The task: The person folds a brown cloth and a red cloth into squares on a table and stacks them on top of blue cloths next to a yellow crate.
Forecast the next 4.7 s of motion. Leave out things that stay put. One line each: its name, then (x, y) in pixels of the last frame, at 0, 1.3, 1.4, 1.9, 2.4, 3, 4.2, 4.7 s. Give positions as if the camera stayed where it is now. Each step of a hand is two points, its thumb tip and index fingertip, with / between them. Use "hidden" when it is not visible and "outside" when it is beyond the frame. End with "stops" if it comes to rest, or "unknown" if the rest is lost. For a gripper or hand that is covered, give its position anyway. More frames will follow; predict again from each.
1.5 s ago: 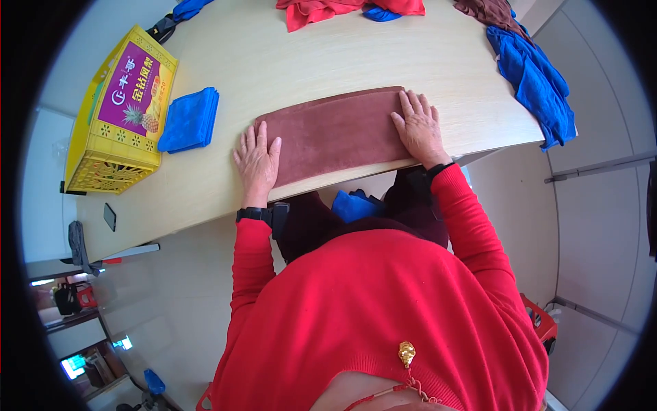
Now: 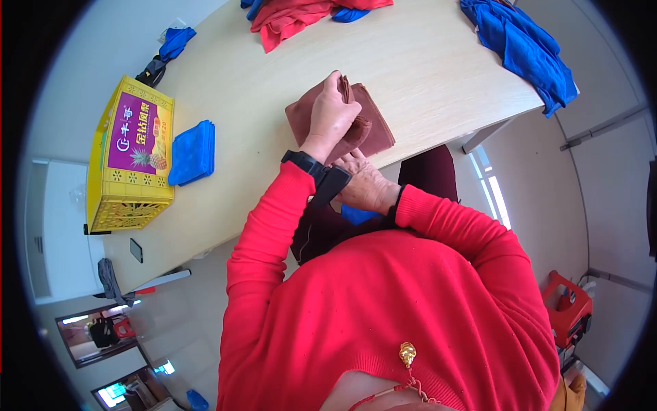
left hand: (354, 104)/(338, 78) (339, 140)/(325, 109) (339, 142)/(323, 110) (343, 165)/(328, 131) (354, 164)/(339, 128) (333, 154)/(318, 125) (337, 166)/(336, 142) (336, 164)/(339, 138)
right hand: (327, 195)/(326, 166) (314, 138)/(316, 112) (321, 128)/(326, 102) (334, 119)/(340, 93) (335, 119)/(340, 95) (335, 119)/(337, 94) (335, 117)/(343, 92) (336, 117)/(345, 92)

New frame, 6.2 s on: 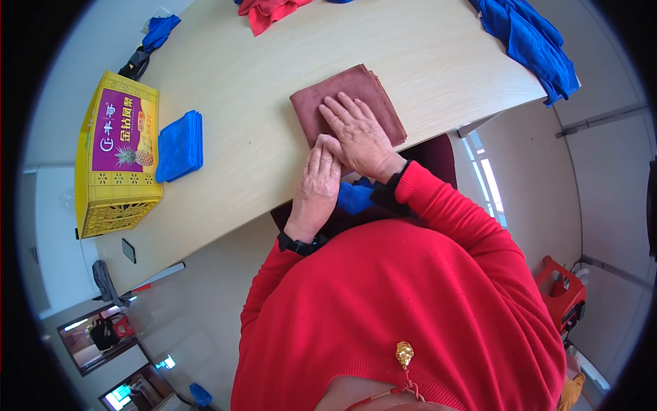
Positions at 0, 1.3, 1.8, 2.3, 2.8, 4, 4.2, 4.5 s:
brown cloth: (347, 116) (348, 116) (348, 116) (346, 117) (344, 122) (335, 123) (315, 139) (282, 182)
left hand: (330, 173)/(333, 147) (334, 113)/(319, 86) (338, 121)/(319, 93) unknown
right hand: (322, 137)/(323, 104) (336, 113)/(342, 82) (335, 114)/(342, 83) (338, 106)/(350, 76) (359, 99)/(369, 72) (360, 112)/(359, 85) (338, 123)/(332, 96) unknown

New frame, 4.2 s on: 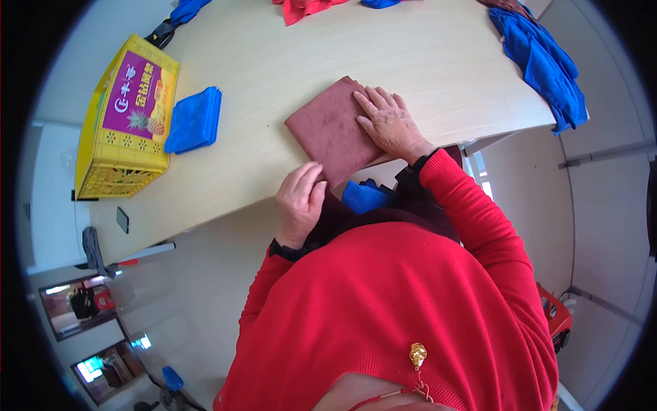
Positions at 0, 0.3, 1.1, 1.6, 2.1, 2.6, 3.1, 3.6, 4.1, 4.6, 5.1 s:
brown cloth: (337, 129) (296, 168) (153, 116) (186, 115) (185, 114) stops
red cloth: hidden outside outside outside outside outside outside outside outside outside (403, 40)
left hand: (324, 184)/(318, 164) (278, 195)/(286, 186) (141, 129)/(146, 119) (172, 125)/(175, 121) (176, 122)/(180, 119) (175, 125)/(169, 127) (206, 118)/(190, 101) (281, 147)/(272, 124) (297, 151)/(288, 129) (294, 153)/(282, 131) (290, 157)/(277, 140)

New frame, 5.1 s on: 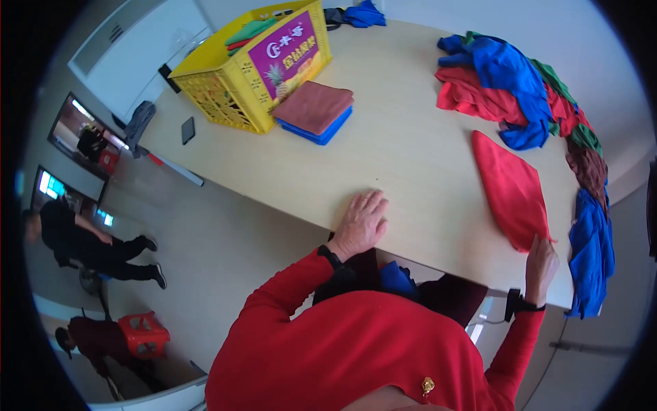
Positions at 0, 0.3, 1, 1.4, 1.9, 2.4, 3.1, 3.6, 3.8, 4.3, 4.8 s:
red cloth: (512, 190) (546, 207) (475, 233) (466, 234) (448, 223) (439, 223) (480, 136) (451, 177) (434, 207) (440, 216) (445, 223)
left hand: (385, 222)/(385, 202) (389, 221)/(394, 209) (487, 174)/(479, 146) (458, 174)/(462, 161) (348, 163)/(349, 165) (314, 180)/(316, 180) (329, 36)/(341, 42) (301, 136)/(309, 137) (306, 188)/(311, 189) (380, 160)/(378, 159) (447, 215)/(445, 211)
right hand: (538, 236)/(540, 248) (585, 191)/(592, 174) (491, 167)/(486, 163) (473, 183)/(461, 181) (497, 304)/(500, 295) (490, 303)/(486, 298) (620, 187)/(615, 186) (570, 259)/(568, 259) (535, 287)/(532, 288) (515, 246)/(514, 233) (461, 223)/(460, 211)

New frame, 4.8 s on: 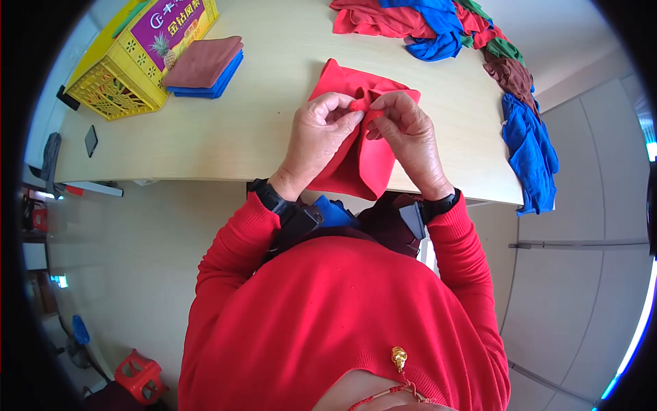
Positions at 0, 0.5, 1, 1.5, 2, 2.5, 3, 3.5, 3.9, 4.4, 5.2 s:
red cloth: (359, 132) (360, 134) (354, 119) (367, 99) (376, 102) (376, 95) (435, 45) (369, 102) (352, 101) (346, 102) (347, 102)
left hand: (357, 115)/(354, 112) (356, 112)/(357, 107) (362, 160)/(358, 153) (270, 146)/(264, 141) (231, 67)/(214, 60) (224, 23)/(222, 19) outside (322, 161)/(330, 142) (292, 120)/(291, 118) (272, 109)/(274, 110) (266, 114)/(270, 108)
right hand: (375, 120)/(370, 107) (373, 120)/(359, 95) (375, 93)/(366, 83) (478, 37)/(469, 26) (550, 62)/(541, 51) (542, 80)/(533, 65) (557, 79)/(553, 66) (338, 154)/(337, 149) (401, 153)/(399, 142) (416, 147)/(415, 135) (414, 153)/(413, 144)

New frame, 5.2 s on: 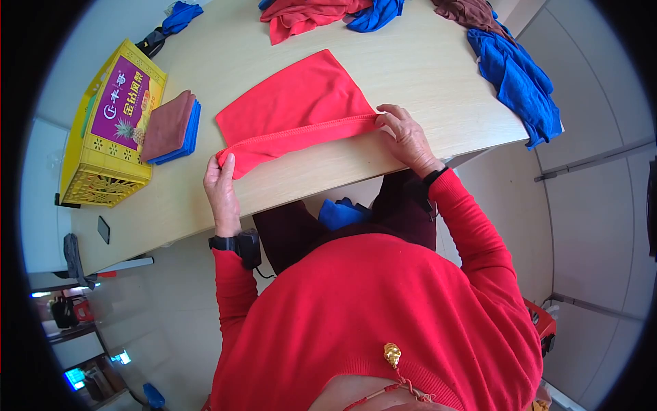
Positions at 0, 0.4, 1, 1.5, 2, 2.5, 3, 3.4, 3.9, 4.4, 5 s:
red cloth: (296, 111) (295, 112) (293, 114) (268, 98) (289, 51) (305, 116) (311, 135) (317, 133) (314, 134) (318, 132) (312, 131)
left hand: (228, 156)/(230, 149) (228, 155)/(231, 152) (224, 159)/(225, 152) (130, 116)/(131, 102) (155, 44)/(161, 35) (242, 182)/(242, 174) (249, 185)/(249, 181) (295, 158)/(284, 131) (295, 124)/(281, 99) (269, 117)/(254, 100) (272, 101)/(259, 85)
right hand: (385, 131)/(380, 122) (386, 130)/(381, 120) (380, 132)/(379, 131) (426, 42)/(425, 32) outside (398, 133)/(394, 131) (387, 148)/(388, 146) (342, 139)/(349, 111) (318, 117)/(328, 89) (353, 87)/(366, 66) (328, 78)/(338, 59)

